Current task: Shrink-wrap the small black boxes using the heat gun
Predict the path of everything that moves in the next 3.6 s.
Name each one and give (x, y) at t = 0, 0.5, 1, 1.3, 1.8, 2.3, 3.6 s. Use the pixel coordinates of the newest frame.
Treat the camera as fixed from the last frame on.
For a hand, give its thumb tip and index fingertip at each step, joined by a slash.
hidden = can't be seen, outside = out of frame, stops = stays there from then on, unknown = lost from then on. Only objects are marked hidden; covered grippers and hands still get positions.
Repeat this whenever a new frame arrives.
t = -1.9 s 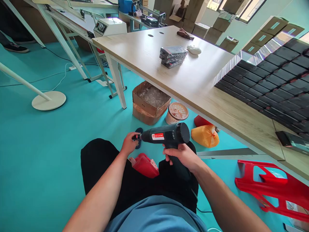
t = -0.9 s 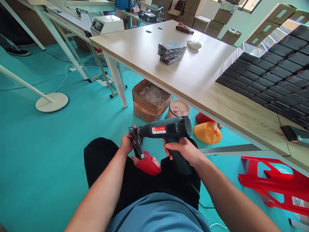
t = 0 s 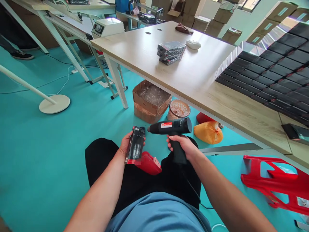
black heat gun: (173, 127) (168, 145) (168, 123) (169, 123) (172, 143) (164, 141) (172, 144)
small black box: (136, 146) (137, 142) (136, 145) (137, 144) (132, 139) (129, 137) (134, 142)
left hand: (133, 130)/(143, 134) (131, 130)/(142, 131) (134, 130)/(144, 134) (134, 130)/(144, 133) (121, 133)/(129, 131) (124, 132)/(127, 130) (133, 130)/(143, 132)
right hand: (169, 139)/(167, 140) (169, 160)/(169, 159) (165, 135)/(163, 135) (163, 138)/(165, 136) (168, 161)/(165, 160) (164, 157)/(163, 158) (172, 159)/(171, 157)

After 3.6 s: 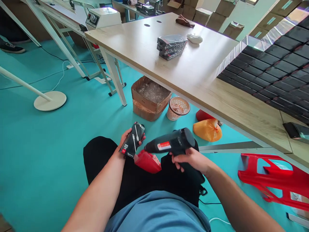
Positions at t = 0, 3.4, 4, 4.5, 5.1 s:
black heat gun: (172, 142) (180, 128) (187, 131) (184, 130) (183, 130)
small black box: (132, 140) (253, 40) stops
small black box: (172, 40) (132, 114) (148, 135) (151, 138) (148, 141)
left hand: (131, 128)/(142, 130) (136, 117)/(132, 112) (148, 138)/(147, 138) (147, 141)/(148, 140) (146, 143)/(147, 142)
right hand: (172, 158)/(171, 156) (180, 136)/(175, 137) (186, 147)/(183, 144) (183, 145)/(181, 143) (182, 143)/(180, 142)

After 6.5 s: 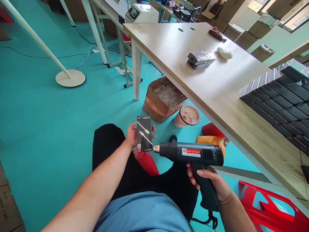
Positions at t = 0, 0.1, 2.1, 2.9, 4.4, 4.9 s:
black heat gun: (197, 153) (196, 153) (179, 151) (178, 149) (186, 138) (195, 136)
left hand: (138, 123)/(149, 125) (142, 125)/(152, 127) (144, 125)/(145, 127) (143, 125)/(150, 128) (140, 124)/(147, 125) (144, 128)/(151, 131)
right hand: (198, 171)/(188, 166) (198, 171)/(188, 166) (174, 166)/(173, 166) (174, 165)/(170, 163) (178, 150)/(173, 148) (190, 146)/(183, 143)

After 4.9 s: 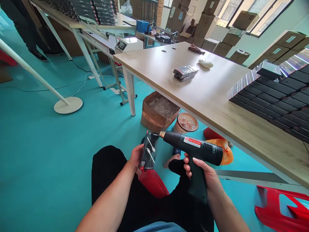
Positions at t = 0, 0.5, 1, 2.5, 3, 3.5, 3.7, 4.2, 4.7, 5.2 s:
black heat gun: (196, 146) (186, 148) (177, 157) (186, 157) (184, 159) (181, 162) (180, 163) (179, 155) (178, 152) (193, 151)
small black box: (149, 151) (149, 148) (144, 145) (147, 146) (141, 144) (136, 142) (137, 145) (137, 144) (135, 142) (137, 144)
left hand: (145, 144)/(152, 147) (144, 142)/(150, 143) (140, 141)/(149, 140) (140, 141)/(150, 139) unknown
right hand: (193, 159)/(186, 156) (178, 165)/(175, 164) (175, 174)/(175, 175) (180, 179)/(180, 179) unknown

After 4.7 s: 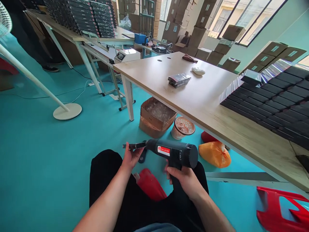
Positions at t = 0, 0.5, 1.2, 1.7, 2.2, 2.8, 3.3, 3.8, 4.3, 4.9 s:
black heat gun: (174, 153) (188, 152) (183, 163) (180, 150) (175, 136) (190, 158) (191, 152) (182, 149) (163, 162) (171, 144)
small black box: (135, 146) (136, 148) (139, 149) (145, 155) (146, 157) (140, 154) (144, 157) (145, 158) (145, 149) (145, 158)
left hand: (129, 143)/(134, 145) (134, 148)/(138, 143) (138, 152)/(139, 148) (143, 156)/(144, 153) (143, 157)/(144, 153) (135, 143)/(147, 144) (142, 148)/(153, 149) (145, 148)/(153, 153) (142, 146)/(149, 149) (143, 146)/(151, 149)
right hand: (170, 169)/(170, 172) (183, 166)/(179, 163) (181, 179)/(176, 175) (177, 165)/(173, 163) (172, 153)/(171, 151) (189, 172)/(183, 170) (188, 163)/(182, 162) (180, 164)/(175, 162) (168, 179)/(170, 179) (171, 159)/(171, 157)

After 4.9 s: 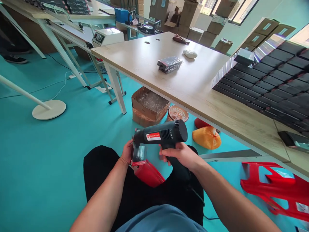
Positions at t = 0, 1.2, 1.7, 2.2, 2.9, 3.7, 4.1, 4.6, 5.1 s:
black heat gun: (163, 134) (161, 151) (166, 150) (160, 148) (179, 150) (176, 142) (184, 138) (167, 145) (183, 140)
small black box: (139, 150) (127, 143) (131, 143) (128, 143) (134, 142) (141, 151) (145, 142) (139, 144) (144, 142)
left hand: (136, 138)/(145, 140) (124, 139)/(128, 138) (120, 140)/(129, 137) (125, 139)/(128, 137) (129, 142)/(130, 138) (137, 146)/(139, 143) (142, 148)/(142, 142) (141, 148)/(143, 142) (139, 145)/(140, 140)
right hand: (164, 149)/(164, 147) (160, 168)/(161, 170) (160, 168)/(160, 171) (160, 163)/(162, 167) (178, 165)/(173, 162) (173, 156)/(169, 153) (181, 152)/(178, 151) (165, 159)/(165, 158) (181, 152)/(178, 151)

